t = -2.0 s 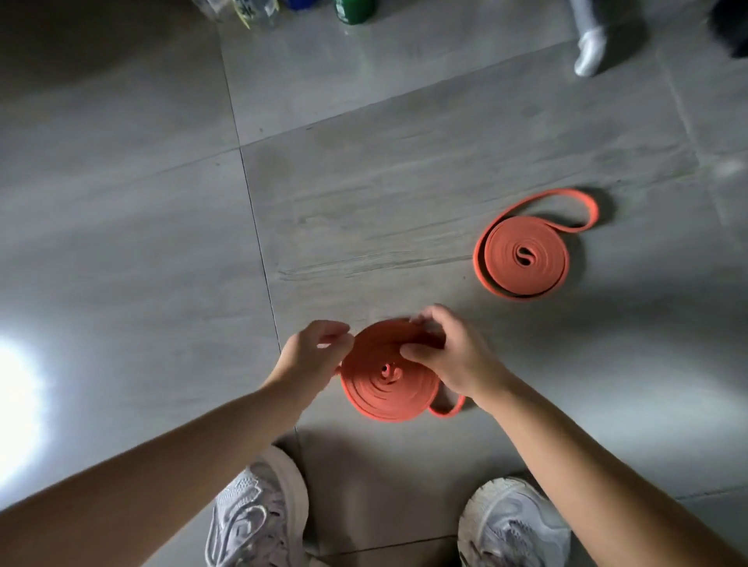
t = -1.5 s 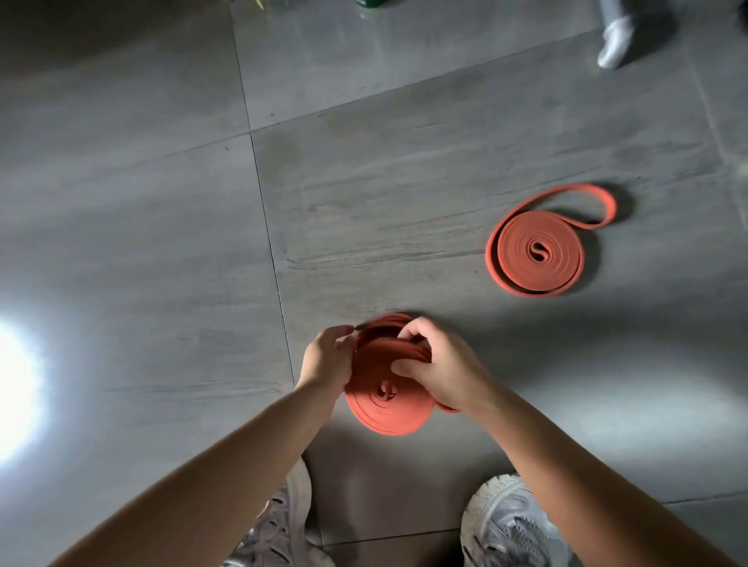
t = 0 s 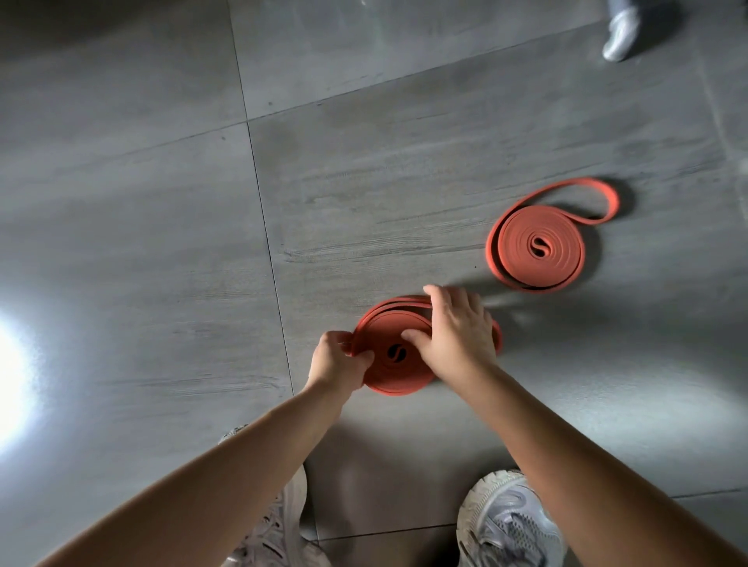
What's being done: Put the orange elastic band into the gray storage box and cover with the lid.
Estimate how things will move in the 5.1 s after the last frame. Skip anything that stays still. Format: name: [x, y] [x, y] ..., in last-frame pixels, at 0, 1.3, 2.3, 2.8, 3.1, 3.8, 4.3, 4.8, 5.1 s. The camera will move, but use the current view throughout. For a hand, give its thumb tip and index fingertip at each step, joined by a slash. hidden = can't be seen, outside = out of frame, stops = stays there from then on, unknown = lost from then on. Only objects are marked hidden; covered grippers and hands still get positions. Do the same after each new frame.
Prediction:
coiled orange elastic band: [397, 351] [539, 248] [454, 233] [370, 262] hidden hidden hidden hidden hidden
left hand: [370, 352]/[357, 337] [543, 243]/[524, 261] [443, 246]/[442, 192] [376, 263]/[353, 213] unknown
right hand: [401, 336]/[427, 287] [536, 236]/[564, 211] [443, 266]/[459, 192] [369, 306]/[414, 236] unknown

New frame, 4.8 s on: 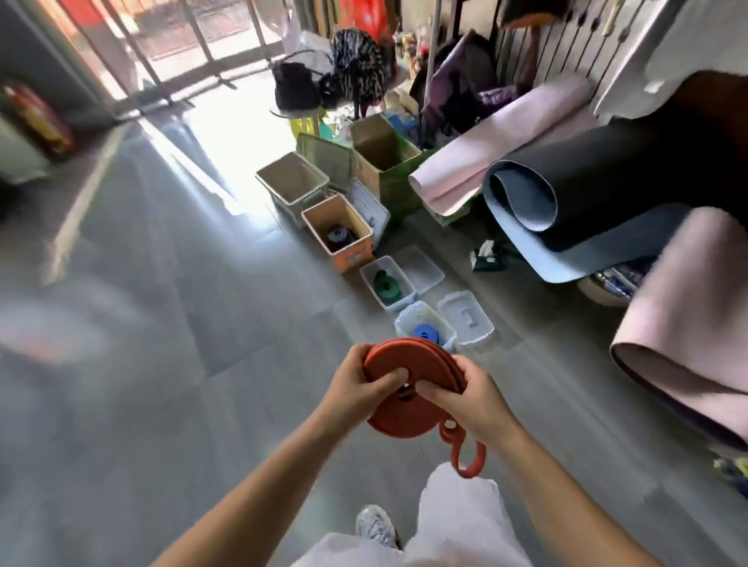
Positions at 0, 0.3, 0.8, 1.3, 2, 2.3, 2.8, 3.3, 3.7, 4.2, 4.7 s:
coiled orange elastic band: [409, 388] [329, 258] [224, 134] [197, 103] [260, 155] [288, 179] [296, 199] [291, 191] [291, 191] [291, 191] hidden
gray storage box lid: [326, 160] [326, 160] [326, 160] [326, 160] [326, 160] [326, 160] [326, 160] [326, 160] [326, 160] [319, 159] [300, 185]
left hand: [411, 373]/[391, 353] [336, 255]/[325, 249] [226, 132]/[227, 137] [203, 105]/[204, 101] [261, 156]/[263, 153] [291, 179]/[293, 178] [295, 199]/[301, 201] [297, 173]/[299, 172] [307, 142]/[309, 132] [300, 144]/[301, 142] [265, 181]/[268, 174]
right hand: [414, 388]/[428, 366] [344, 269]/[357, 259] [235, 144]/[252, 146] [209, 118]/[221, 119] [263, 158]/[272, 163] [294, 180]/[307, 188] [300, 203]/[312, 209] [302, 185]/[311, 182] [315, 161]/[321, 156] [335, 171]/[339, 169] [318, 185]/[330, 193]

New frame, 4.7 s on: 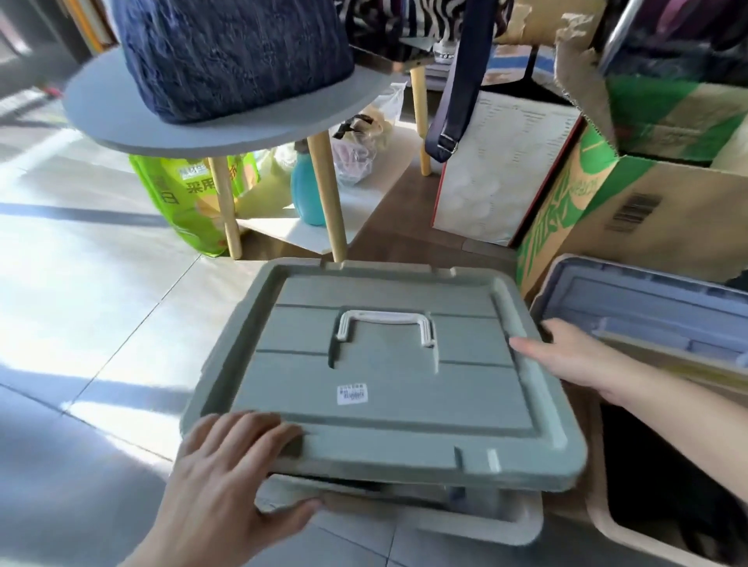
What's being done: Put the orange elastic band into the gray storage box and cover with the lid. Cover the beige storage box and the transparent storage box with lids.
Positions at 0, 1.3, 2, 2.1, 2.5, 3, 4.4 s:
gray storage box lid: [386, 368] [378, 338] [355, 314] stops
blue-gray storage box lid: [649, 313] [649, 313] [649, 313] [649, 313] [648, 324] [712, 340] [709, 448]
left hand: [318, 488]/[296, 435] [263, 306]/[238, 335] [474, 298]/[460, 246] [551, 304]/[544, 249] [599, 286]/[604, 248] [677, 319]/[697, 303] [606, 409]/[573, 403]
right hand: [502, 339]/[528, 337] [487, 322]/[529, 346] [515, 340]/[533, 317] [570, 353]/[585, 317] outside outside outside

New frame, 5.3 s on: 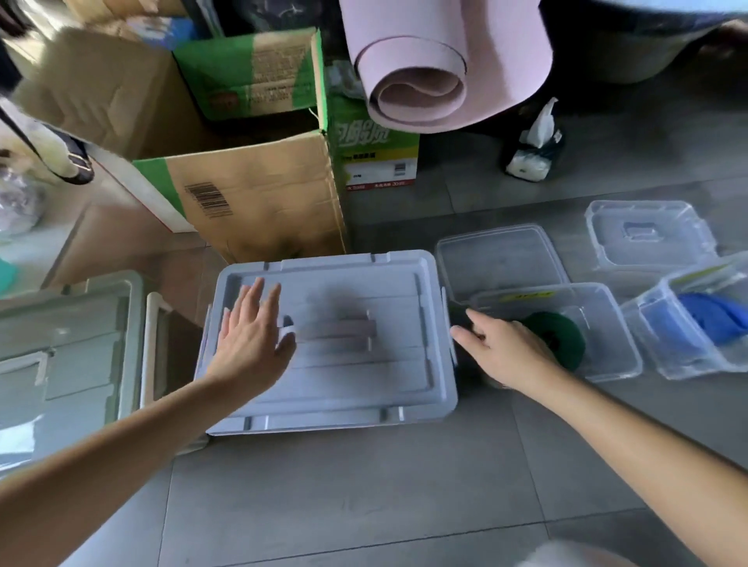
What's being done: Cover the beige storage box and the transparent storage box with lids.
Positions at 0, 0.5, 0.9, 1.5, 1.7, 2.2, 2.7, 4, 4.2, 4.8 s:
flat transparent lid: [501, 262] [501, 262] [505, 259] [523, 232] [578, 222] [575, 295] [543, 338] [551, 328] [563, 330] [559, 335]
left hand: [294, 324]/[277, 275] [505, 258]/[485, 234] [466, 284]/[452, 278] [476, 244]/[463, 237] [511, 221]/[509, 220] [514, 251]/[490, 267] [495, 291]/[504, 288] [518, 324]/[492, 305] [521, 317]/[488, 307] [665, 289]/[636, 294]
right hand: [451, 323]/[467, 305] [572, 306]/[584, 316] [576, 332]/[576, 314] [590, 310]/[603, 285] [629, 277]/[706, 233] [650, 271]/[661, 272] [622, 318]/[622, 316] [618, 320]/[616, 339] [611, 321]/[610, 350] outside/[744, 230]

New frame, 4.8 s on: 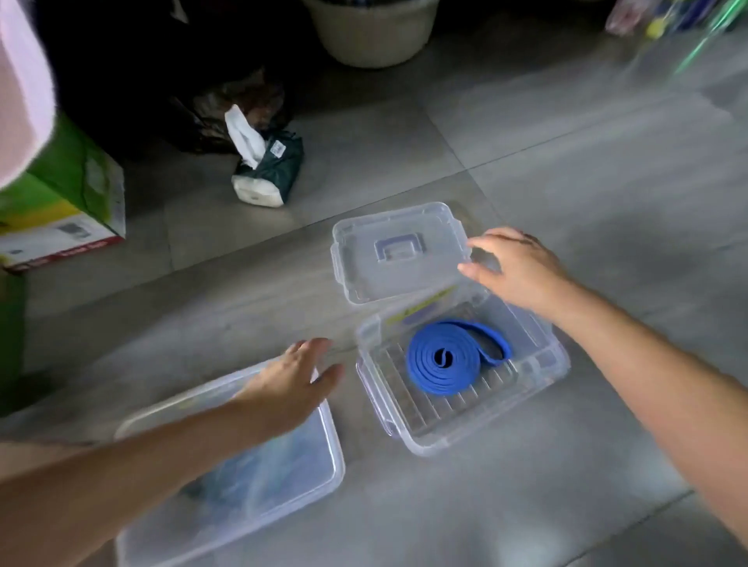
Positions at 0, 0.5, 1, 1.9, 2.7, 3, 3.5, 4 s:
transparent lid with handle: [400, 251] [400, 251] [408, 254] [395, 211] [447, 371] [447, 374] [454, 343] [452, 342]
transparent box with blue latches: [462, 362] [441, 355] [445, 376] [445, 376] [445, 376] [445, 376] [455, 362] [457, 364]
left hand: [346, 362]/[338, 363] [357, 288]/[370, 310] [354, 288]/[365, 309] [312, 226]/[287, 198] [363, 344]/[340, 363] [383, 361]/[375, 371] [396, 344]/[373, 346] [381, 344]/[349, 318]
right hand: [463, 262]/[463, 241] [494, 261]/[486, 270] [494, 285]/[462, 277] [510, 196]/[512, 190] [497, 302]/[492, 304] [512, 332]/[514, 341] [526, 305]/[529, 323] [516, 316]/[539, 289]

